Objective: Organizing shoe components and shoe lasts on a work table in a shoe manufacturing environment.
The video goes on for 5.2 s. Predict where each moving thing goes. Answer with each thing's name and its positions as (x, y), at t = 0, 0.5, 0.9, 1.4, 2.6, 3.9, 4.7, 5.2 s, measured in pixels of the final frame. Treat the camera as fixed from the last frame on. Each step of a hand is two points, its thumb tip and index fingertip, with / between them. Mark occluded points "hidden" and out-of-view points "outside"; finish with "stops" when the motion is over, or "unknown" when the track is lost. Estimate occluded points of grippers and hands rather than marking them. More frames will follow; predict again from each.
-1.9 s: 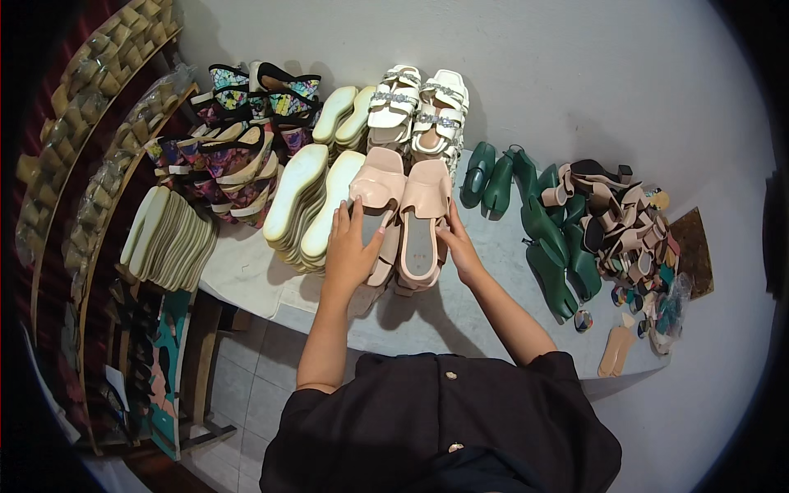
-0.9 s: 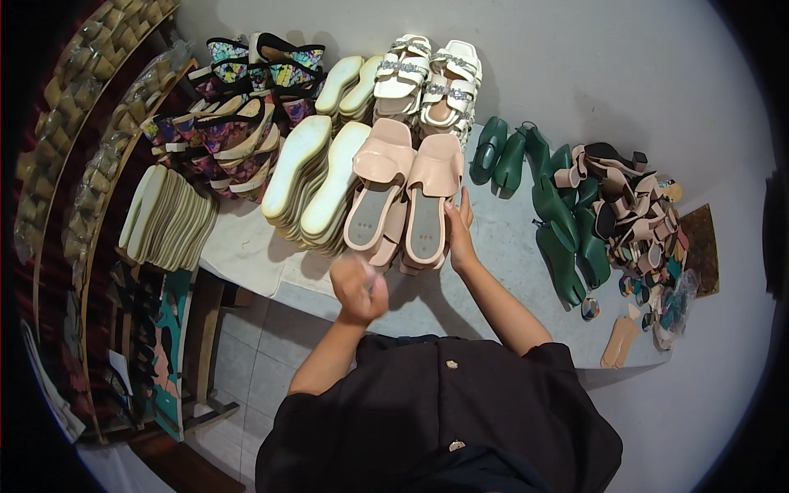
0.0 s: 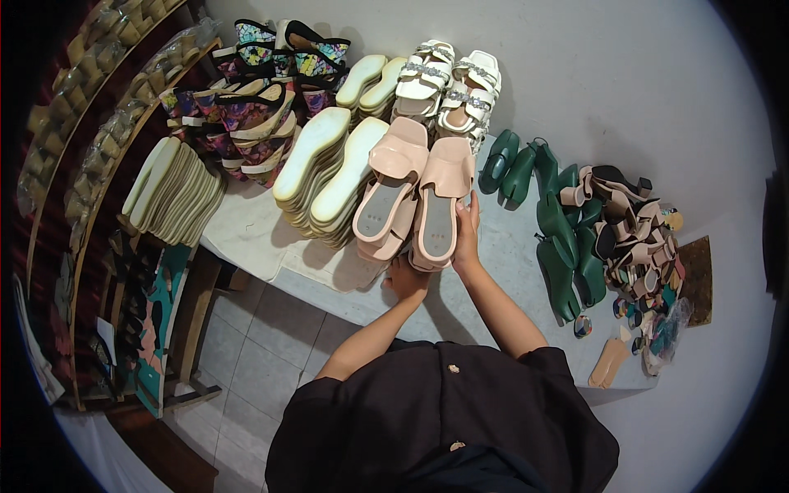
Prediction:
pink mule sandal with grey insole: hidden hidden hidden hidden hidden (651, 275) (651, 271) (666, 283)
left hand: (434, 266)/(412, 252) (434, 271)/(407, 245) (436, 272)/(410, 246) (429, 269)/(408, 247) (378, 308)/(366, 288) (565, 307)/(567, 285) (561, 315)/(561, 292) (565, 317)/(566, 300)
right hand: (461, 205)/(472, 193) (471, 211)/(485, 197) (474, 213)/(485, 196) (468, 216)/(476, 199) (523, 271)/(550, 243) (590, 319)/(603, 298) (632, 277)/(651, 275) (656, 291)/(662, 291)

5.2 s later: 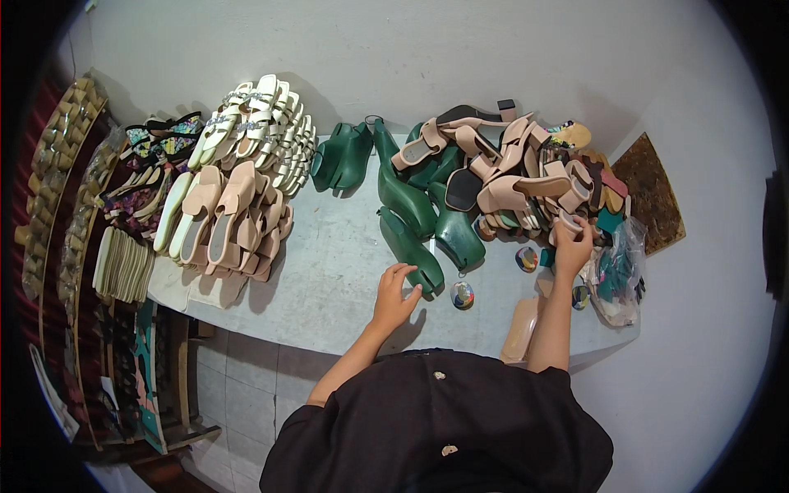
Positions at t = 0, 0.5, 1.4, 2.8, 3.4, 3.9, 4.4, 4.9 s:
pink mule sandal with grey insole: (571, 207) (588, 200) (390, 260) (328, 281) (333, 287) (325, 286) (325, 286) (322, 280)
pink mule sandal with tan insole: (518, 191) (518, 191) (518, 191) (504, 243) (502, 249) (413, 315) (344, 289) (343, 293)
left hand: (419, 289)/(414, 269) (409, 292)/(406, 277) (390, 294)/(403, 291) (353, 283)/(338, 265) (359, 298)/(352, 283) (407, 335)/(396, 308) (335, 303)/(335, 297) (343, 308)/(345, 309)
right hand: (559, 222)/(574, 220) (593, 204)/(612, 198) (403, 321)/(414, 290) (519, 259)/(533, 218) (515, 266)/(520, 256) (418, 296)/(416, 293) (354, 297)/(359, 269) (349, 312)/(364, 285)

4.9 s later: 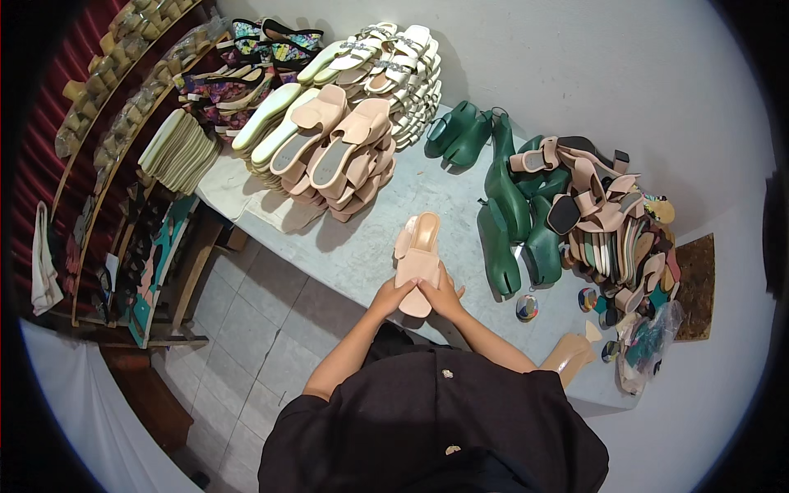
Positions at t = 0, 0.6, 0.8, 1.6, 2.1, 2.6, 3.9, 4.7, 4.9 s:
pink mule sandal with grey insole: (404, 244) (405, 243) (396, 249) (237, 232) (219, 177) (224, 180) (212, 178) stops
pink mule sandal with tan insole: (419, 264) (421, 264) (415, 268) (244, 257) (222, 184) (215, 173) (204, 172) stops
pink mule sandal with grey insole: (535, 158) (535, 158) (535, 158) (535, 158) (535, 158) (535, 158) (535, 158) (533, 152) (514, 151)
left hand: (412, 278)/(409, 278) (416, 281)/(407, 284) (412, 287)/(401, 283) (246, 274)/(246, 272) (216, 197)/(214, 192) (210, 183)/(203, 176) (480, 236)/(488, 210) (520, 175)/(518, 152) (496, 186)/(487, 159)
right hand: (416, 283)/(435, 263) (419, 283)/(429, 284) (417, 288)/(424, 288) (259, 287)/(269, 273) (282, 259)/(290, 250) (283, 254)/(289, 245) (534, 249)/(553, 235) (618, 197)/(620, 199) (589, 221)/(589, 217)

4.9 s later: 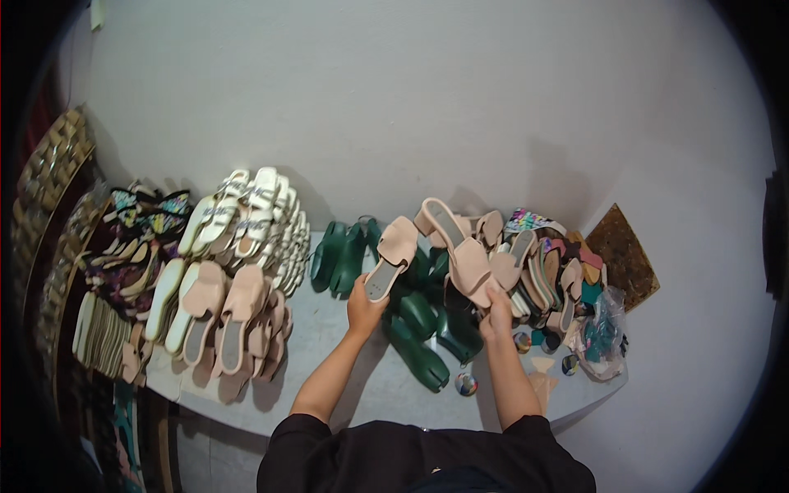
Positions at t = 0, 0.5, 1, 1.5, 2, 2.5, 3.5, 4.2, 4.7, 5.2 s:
pink mule sandal with grey insole: (390, 259) (320, 364) (318, 373) (313, 363) (280, 415) (145, 403) (125, 347) stops
pink mule sandal with grey insole: (460, 253) (342, 362) (333, 368) (329, 369) (294, 432) (153, 418) (121, 348) stops
left hand: (387, 297)/(369, 277) (342, 395)/(316, 384) (316, 401)/(319, 386) (342, 390)/(341, 389) (302, 455)/(298, 444) (168, 441)/(166, 426) (130, 368)/(136, 362) (125, 363)/(135, 366) (122, 395)/(127, 390) (164, 408)/(144, 388)
right hand: (486, 285)/(485, 280) (357, 396)/(360, 390) (345, 396)/(350, 394) (352, 389)/(347, 392) (304, 464)/(302, 450) (170, 449)/(169, 433) (132, 374)/(136, 369) (133, 373)/(143, 370) (138, 380)/(151, 370) (177, 413)/(175, 385)

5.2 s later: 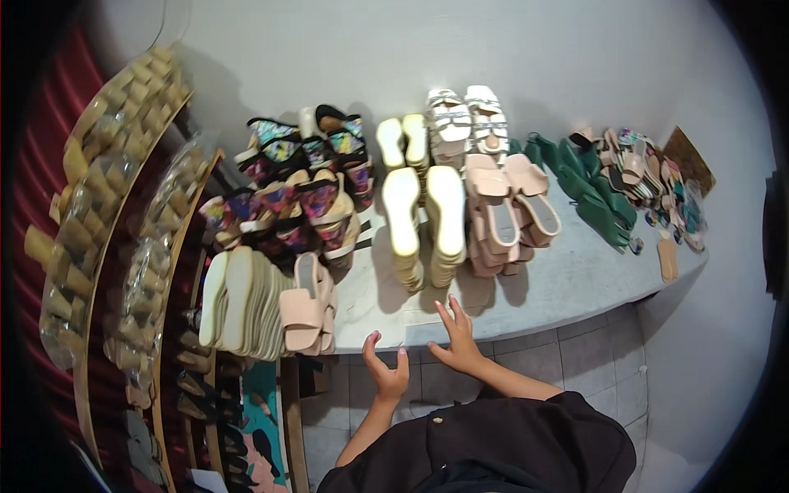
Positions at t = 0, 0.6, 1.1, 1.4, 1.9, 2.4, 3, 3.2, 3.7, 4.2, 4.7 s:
pink mule sandal with grey insole: (581, 139) (581, 139) (581, 139) (581, 139) (580, 144) (608, 124) (587, 254) (571, 274) (568, 304) (577, 283) (572, 289)
pink mule sandal with grey insole: (608, 149) (608, 149) (608, 149) (608, 149) (610, 148) (637, 147) (627, 207) (608, 240) (582, 264) (580, 267) (573, 274)
left hand: (400, 353)/(371, 337) (570, 305)/(558, 292) (585, 229)/(578, 212) (573, 168)/(568, 153) (564, 153)/(563, 143) (598, 142)/(601, 138) (573, 280)/(577, 280) (563, 309)/(567, 306) (541, 330)/(538, 314) (580, 305)/(560, 285) (574, 311)/(556, 292)
right hand: (432, 346)/(438, 305) (583, 291)/(597, 259) (616, 258)/(627, 237) (621, 206)/(625, 186) (605, 175)/(600, 158) (641, 168)/(641, 153) (635, 238)/(632, 218) (617, 266)/(609, 249) (577, 303)/(566, 302) (587, 281)/(588, 252) (583, 267)/(589, 249)

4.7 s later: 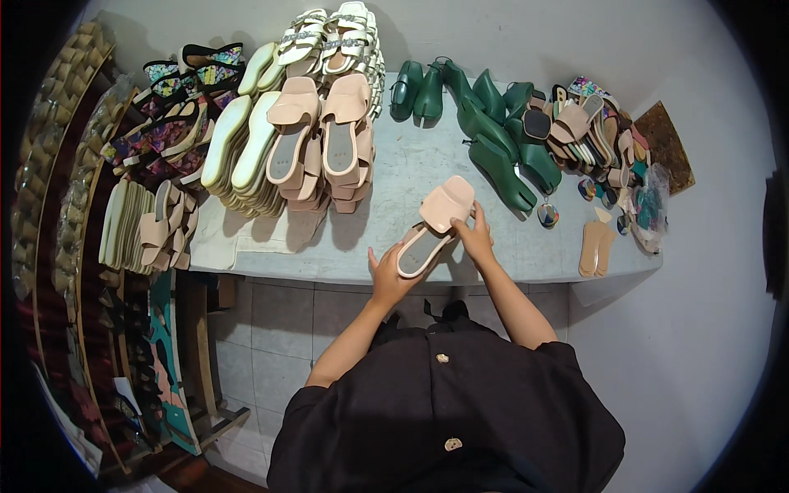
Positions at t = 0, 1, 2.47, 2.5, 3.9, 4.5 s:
pink mule sandal with grey insole: (434, 244) (429, 252) (188, 285) (181, 284) (165, 248) (161, 253)
pink mule sandal with grey insole: (435, 227) (443, 217) (164, 252) (157, 248) (148, 212) (143, 214)
left hand: (426, 272)/(405, 243) (430, 248)/(415, 232) (173, 279)/(171, 267) (162, 273)/(162, 262) (139, 232)/(147, 230) (162, 260)/(138, 248)
right hand: (453, 221)/(475, 201) (434, 245)/(440, 249) (172, 259)/(179, 247) (163, 253)/(170, 240) (153, 220)/(177, 189) (154, 217)/(170, 188)

